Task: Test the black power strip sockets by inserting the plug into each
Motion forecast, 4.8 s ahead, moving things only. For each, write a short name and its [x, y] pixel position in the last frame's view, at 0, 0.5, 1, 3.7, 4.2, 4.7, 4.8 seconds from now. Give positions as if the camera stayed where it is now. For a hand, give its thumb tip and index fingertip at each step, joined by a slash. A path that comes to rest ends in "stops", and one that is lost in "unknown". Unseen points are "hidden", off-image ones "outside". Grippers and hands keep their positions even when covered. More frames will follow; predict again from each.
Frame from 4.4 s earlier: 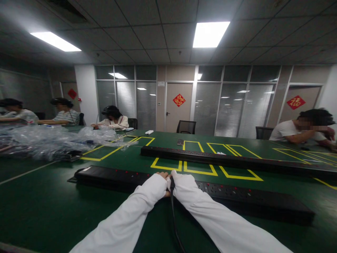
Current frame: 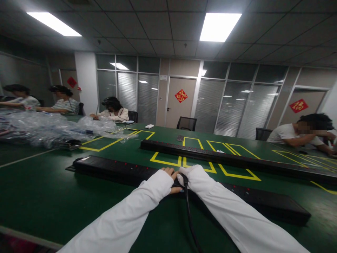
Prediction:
black power plug with cord: [185, 179] [175, 175] stops
left hand: [181, 188]/[179, 171] [175, 186]/[173, 173] stops
right hand: [179, 175]/[183, 175] [171, 173]/[174, 171] stops

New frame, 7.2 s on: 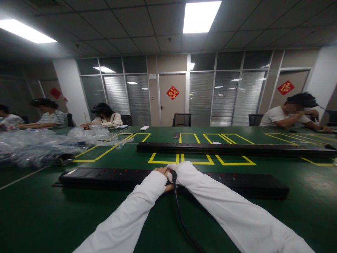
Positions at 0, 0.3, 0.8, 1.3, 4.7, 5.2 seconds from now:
left hand: [174, 185]/[171, 171] [174, 185]/[172, 171] [174, 184]/[172, 171] [173, 184]/[172, 171] [179, 180]/[172, 168] [179, 179]/[171, 169]

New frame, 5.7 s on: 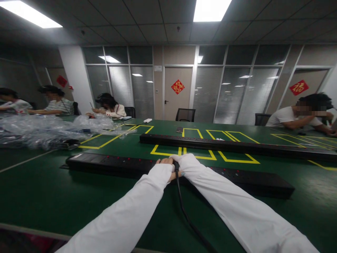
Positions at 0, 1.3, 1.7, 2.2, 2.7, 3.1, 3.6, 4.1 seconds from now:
black power plug with cord: [176, 165] [179, 164] [196, 161] [194, 163] [192, 163] [191, 165] [191, 164] [192, 160]
right hand: [171, 169]/[171, 158] [175, 160]/[174, 156] [190, 157]/[191, 163] [188, 161]/[186, 163] [188, 159]/[186, 161] [186, 161]/[183, 156] [186, 161]/[183, 156] [185, 159]/[183, 160]

